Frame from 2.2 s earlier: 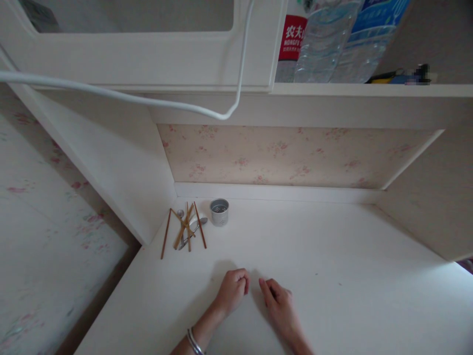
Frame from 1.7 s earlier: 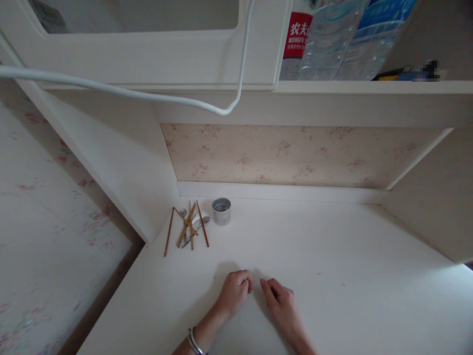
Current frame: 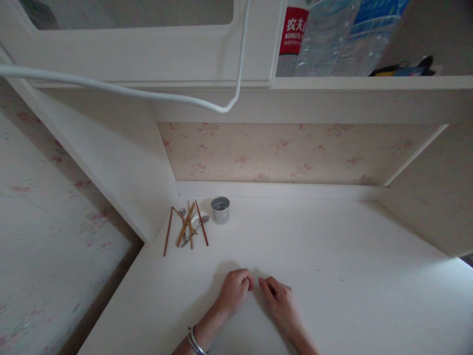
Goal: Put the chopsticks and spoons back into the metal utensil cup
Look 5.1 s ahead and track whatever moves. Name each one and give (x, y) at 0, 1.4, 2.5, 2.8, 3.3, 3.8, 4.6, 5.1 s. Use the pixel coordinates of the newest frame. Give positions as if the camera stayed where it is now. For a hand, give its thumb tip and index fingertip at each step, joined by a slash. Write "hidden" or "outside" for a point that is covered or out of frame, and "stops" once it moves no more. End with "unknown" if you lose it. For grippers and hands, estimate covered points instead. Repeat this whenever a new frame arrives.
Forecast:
metal utensil cup: (220, 210) (220, 210) (220, 210) (220, 210) (221, 210) (255, 243) (255, 254) (255, 254)
reddish-brown wooden chopstick: (202, 223) (203, 221) (203, 271) (208, 277) (210, 277) (210, 277) (210, 277) (213, 267)
reddish-brown wooden chopstick: (169, 232) (169, 232) (179, 247) (179, 250) (180, 258) stops
light wooden chopstick: (190, 225) (191, 225) (193, 238) (197, 238) (193, 248) stops
tan wooden chopstick: (186, 224) hidden (185, 275) (188, 284) (188, 277) stops
slender long-handled metal spoon: (183, 217) hidden (187, 241) (189, 244) (188, 254) stops
large metal spoon: (197, 229) (193, 234) (199, 274) (201, 278) (207, 274) stops
left hand: (246, 283)/(252, 291) (208, 216)/(200, 208) (208, 261)/(205, 243) (213, 265)/(209, 247) (172, 250)/(173, 247) (181, 251)/(180, 249) (217, 264)/(207, 277) (216, 257)/(214, 267)
right hand: (260, 280)/(262, 294) (262, 275)/(264, 292) (258, 276)/(260, 293) (233, 252)/(234, 238) (223, 219)/(222, 216) (259, 253)/(258, 252) (268, 275)/(264, 261) (278, 276)/(272, 271)

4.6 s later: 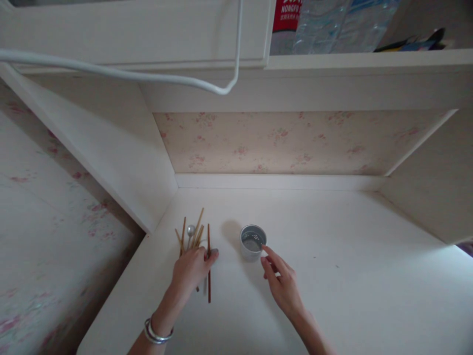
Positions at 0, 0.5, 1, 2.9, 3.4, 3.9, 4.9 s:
reddish-brown wooden chopstick: (209, 264) (212, 255) (236, 197) (257, 224) stops
light wooden chopstick: (183, 248) (183, 248) (183, 248) (181, 253) (180, 247) (226, 233) (256, 227)
left hand: (216, 252)/(206, 264) (215, 245)/(213, 255) (241, 201)/(239, 201) (257, 259)/(246, 234) (257, 261)/(248, 235) (253, 257)/(249, 238) (258, 264)/(249, 236)
right hand: (264, 261)/(261, 249) (275, 262)/(269, 258) (274, 262)/(268, 259) (182, 266)/(184, 258) (182, 258)/(180, 249) (226, 240)/(223, 240) (259, 230)/(255, 230)

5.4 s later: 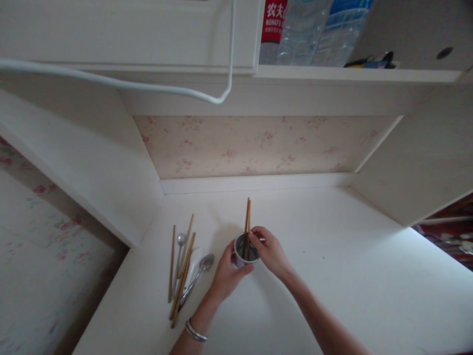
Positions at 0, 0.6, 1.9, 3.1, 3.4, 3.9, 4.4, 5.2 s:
reddish-brown wooden chopstick: (171, 263) (171, 263) (169, 262) (245, 218) (247, 227) (250, 230) (243, 232) (243, 232)
left hand: (254, 266)/(242, 239) (241, 277)/(239, 249) (173, 256)/(170, 263) (246, 228)/(247, 226) (247, 234)/(247, 233) (249, 235)/(251, 235) (253, 270)/(242, 233) (254, 275)/(243, 244)
right hand: (252, 234)/(250, 233) (244, 266)/(250, 242) (245, 268)/(253, 242) (244, 270)/(251, 242) (245, 270)/(251, 241) (244, 269)/(251, 242) (245, 270)/(249, 244) (176, 287)/(176, 287)

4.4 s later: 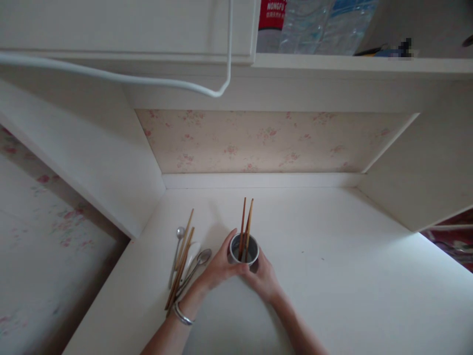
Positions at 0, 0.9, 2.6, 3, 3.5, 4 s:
light wooden chopstick: (184, 244) (178, 250) (249, 229) (254, 228) (244, 232) (246, 233)
left hand: (247, 267)/(239, 230) (248, 272)/(240, 241) unknown
right hand: (240, 266)/(246, 241) (171, 279)/(171, 279) (234, 246)/(235, 227) (254, 227)/(249, 232) (246, 234)/(240, 234) (237, 273)/(247, 238)

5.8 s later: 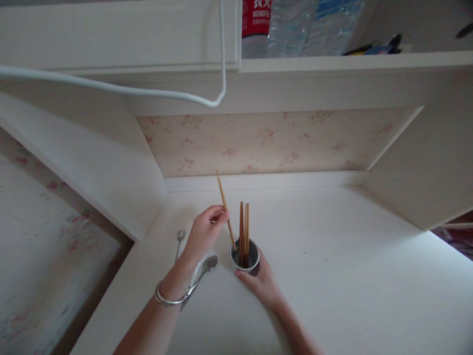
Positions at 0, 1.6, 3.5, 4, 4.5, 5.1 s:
tan wooden chopstick: (226, 211) (241, 236) stops
tan wooden chopstick: (180, 278) (180, 278) (195, 242) (261, 226) (250, 232) (244, 235)
left hand: (227, 213)/(227, 212) (252, 275)/(244, 244) unknown

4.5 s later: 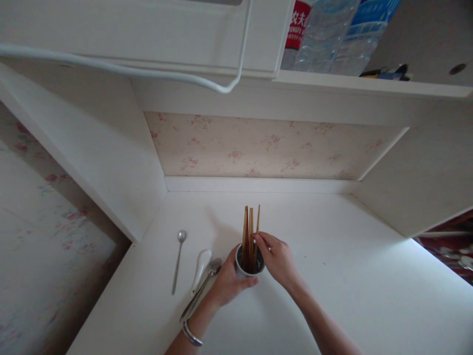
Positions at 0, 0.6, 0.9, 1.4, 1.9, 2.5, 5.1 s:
slender long-handled metal spoon: (178, 258) (178, 258) (178, 258) (178, 258) (183, 255) (247, 231) (247, 237)
large metal spoon: (202, 287) (202, 287) (202, 287) (202, 287) (202, 287) (202, 287) (251, 263)
left hand: (260, 282)/(249, 244) (261, 281)/(250, 243) (262, 281)/(255, 250) (198, 250)/(199, 250) (186, 243)/(183, 251) (246, 226)/(243, 230) unknown
right hand: (259, 235)/(252, 239) (252, 251)/(250, 234) (246, 279)/(253, 243) (244, 275)/(253, 246) (245, 276)/(254, 245) (245, 276)/(254, 244) (253, 255)/(248, 255)

